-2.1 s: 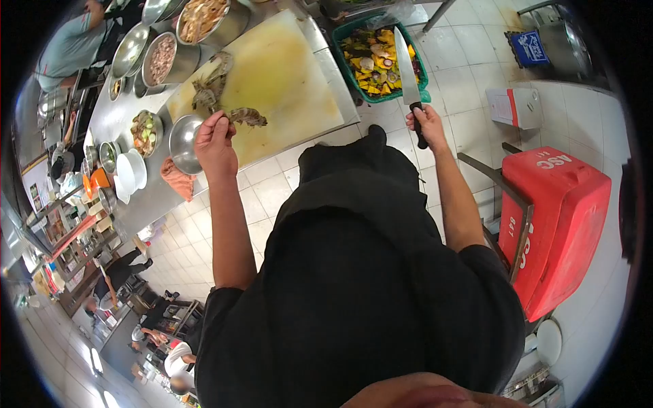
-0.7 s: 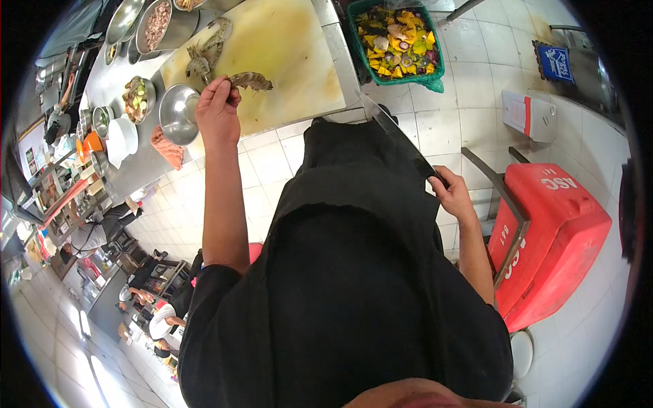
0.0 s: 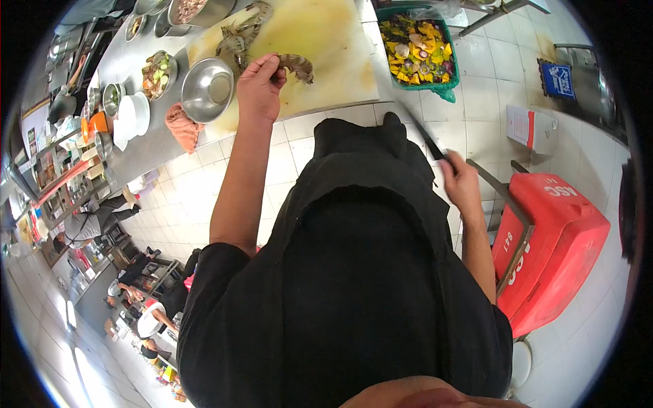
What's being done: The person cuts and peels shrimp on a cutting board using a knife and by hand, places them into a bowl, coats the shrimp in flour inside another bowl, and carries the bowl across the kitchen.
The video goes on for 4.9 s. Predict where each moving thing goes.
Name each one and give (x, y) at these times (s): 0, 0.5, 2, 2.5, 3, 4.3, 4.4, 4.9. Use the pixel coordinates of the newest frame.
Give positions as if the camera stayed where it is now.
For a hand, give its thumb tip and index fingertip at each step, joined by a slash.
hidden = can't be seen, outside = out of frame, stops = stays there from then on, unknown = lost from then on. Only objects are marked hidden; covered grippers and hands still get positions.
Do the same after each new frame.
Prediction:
black-handled chef's knife: (428, 142) (409, 108) (364, 85) (359, 88) (349, 90) (344, 99) stops
single raw shrimp: (295, 64) (304, 54) (304, 49) (294, 48) (294, 49) (293, 47) (294, 47) (289, 50)
left hand: (274, 59)/(274, 56) (280, 50)/(282, 50) (302, 52)/(298, 43) (297, 57)/(292, 45) (298, 60)/(293, 46) (297, 59)/(292, 45) (298, 60)/(292, 45) (294, 73)/(287, 57)
right hand: (444, 161)/(446, 152) (428, 142)/(424, 137) (378, 94)/(367, 72) (375, 103)/(365, 82) (365, 109)/(358, 87) (361, 117)/(355, 94) stops

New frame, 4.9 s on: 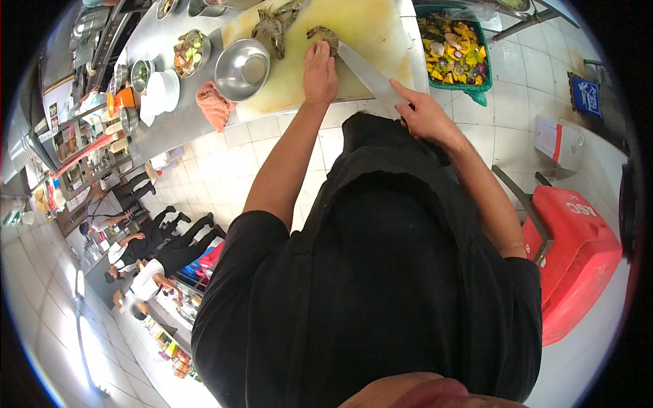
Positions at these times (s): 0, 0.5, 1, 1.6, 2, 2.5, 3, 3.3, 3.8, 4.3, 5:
black-handled chef's knife: (385, 91) (385, 96) (380, 97) (381, 108) (411, 80) (356, 38) (301, 24) stops
single raw shrimp: (329, 37) (328, 41) (326, 43) (324, 49) (325, 51) (323, 50) (315, 68) (310, 64) (314, 41) (326, 40) (309, 45)
left hand: (332, 59)/(326, 43) (331, 62)/(324, 46) (330, 65)/(326, 54) (329, 67)/(326, 55) (333, 66)/(325, 54) (326, 64)/(318, 52) (311, 62)/(305, 51) (304, 57)/(302, 44) (303, 39)/(298, 24) (315, 32)/(310, 20) (304, 39)/(297, 27)
right hand: (400, 109)/(393, 86) (404, 110)/(395, 87) (398, 110)/(388, 83) (406, 122)/(394, 96) (442, 107)/(430, 78) (366, 60)/(361, 50) (319, 64)/(313, 57) (307, 66)/(304, 58) (318, 38)/(319, 30) (346, 27)/(342, 25) (304, 38)/(300, 28)

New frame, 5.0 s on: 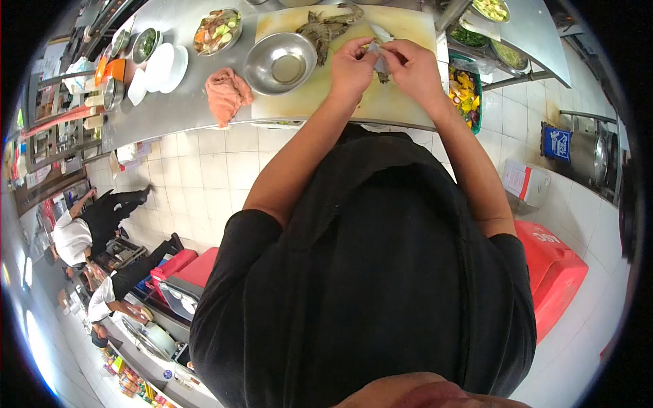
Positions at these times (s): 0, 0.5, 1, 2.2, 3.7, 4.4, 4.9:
single raw shrimp: (379, 61) (339, 68) (271, 61) (273, 75) hidden hidden hidden
round stainless steel bowl: (281, 63) (281, 63) (281, 63) (282, 69) (342, 31) (248, 98) (211, 132)
large handful of raw shrimp: (319, 31) (319, 31) (319, 31) (319, 31) (347, 37) (258, 98) (229, 133)
small handful of raw shrimp: (348, 15) (348, 15) (348, 15) (348, 15) (348, 15) (332, 36) (182, 131)
left hand: (378, 54)/(373, 41) (327, 60)/(326, 49) (260, 56)/(259, 48) (261, 87)/(260, 91) (321, 46)/(314, 51) (241, 125)/(237, 129) (206, 159)/(203, 164)
right hand: (386, 54)/(385, 44) (377, 51)/(371, 47) (357, 28)/(348, 17) (288, 71)/(276, 70) (361, 26)/(351, 4) (308, 26)/(314, 26) (183, 138)/(178, 123)

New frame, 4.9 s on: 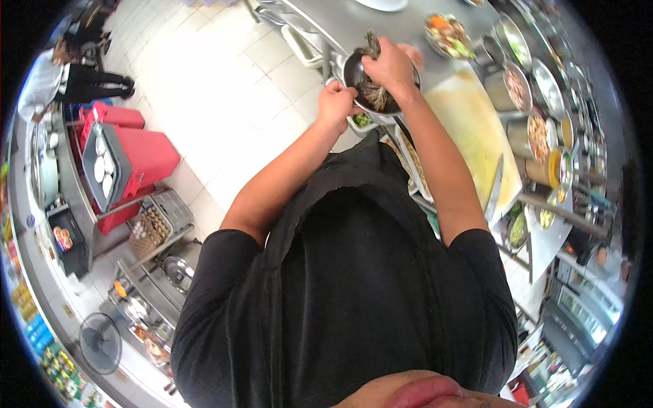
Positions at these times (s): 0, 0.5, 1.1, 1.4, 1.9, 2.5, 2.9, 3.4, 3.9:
round stainless steel bowl: (380, 82) (244, 44) (173, 11) (160, 3) outside outside outside outside outside
large handful of raw shrimp: (374, 95) (253, 50) (177, 13) (164, 5) outside outside outside outside outside
small handful of raw shrimp: (371, 49) (223, 35) (157, 7) (148, 0) outside outside outside outside outside
left hand: (355, 92)/(350, 92) (229, 62)/(224, 65) (162, 23)/(158, 26) (149, 14)/(145, 17) outside outside outside outside outside
right hand: (371, 55)/(379, 42) (256, 7)/outside outside outside outside outside outside unknown

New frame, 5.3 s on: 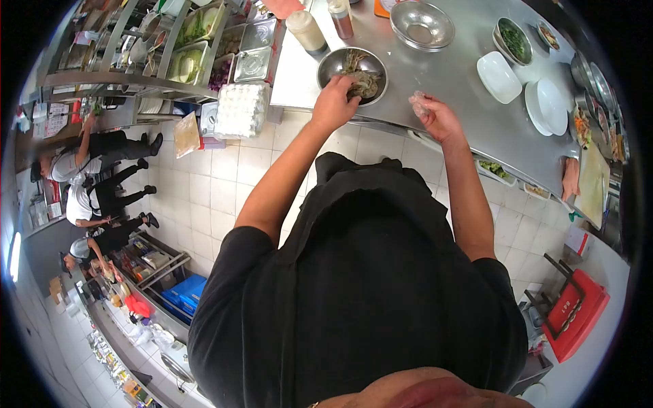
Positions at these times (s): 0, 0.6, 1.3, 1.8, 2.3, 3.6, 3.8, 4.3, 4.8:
left hand: (357, 99)/(354, 82) (360, 89)/(358, 74) (361, 85)/(364, 70) (354, 78)/(354, 62) (339, 70)/(336, 58) (336, 81)/(347, 68) (346, 84)/(356, 75) (337, 77)/(341, 69) (367, 93)/(365, 77)
right hand: (421, 98)/(417, 94) (392, 81)/(389, 76) (373, 63)/(370, 65) (360, 64)/(361, 63) (348, 52)/(349, 50) (368, 65)/(366, 62) (371, 67)/(371, 65) (372, 67)/(371, 64) (382, 71)/(379, 68)

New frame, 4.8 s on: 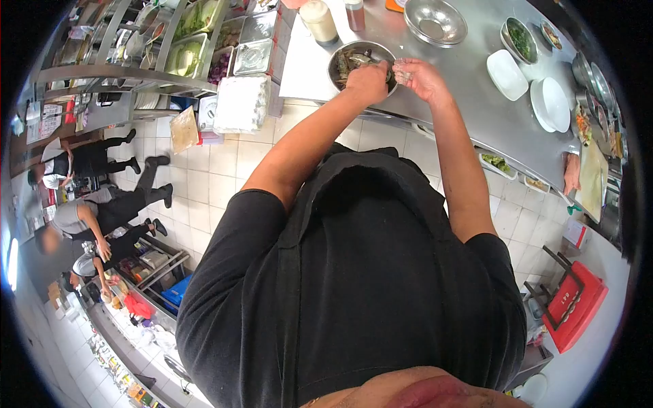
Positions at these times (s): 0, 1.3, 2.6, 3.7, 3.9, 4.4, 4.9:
left hand: (383, 86)/(381, 70) (368, 70)/(368, 58) (365, 67)/(366, 55) (323, 71)/(320, 62) (328, 76)/(324, 64) (350, 89)/(353, 76) (361, 63)/(361, 50)
right hand: (399, 64)/(395, 62) (372, 63)/(374, 62) (374, 53)/(371, 50) (340, 64)/(355, 61) (350, 60)/(357, 62) (376, 71)/(373, 71) (370, 80)/(367, 76)

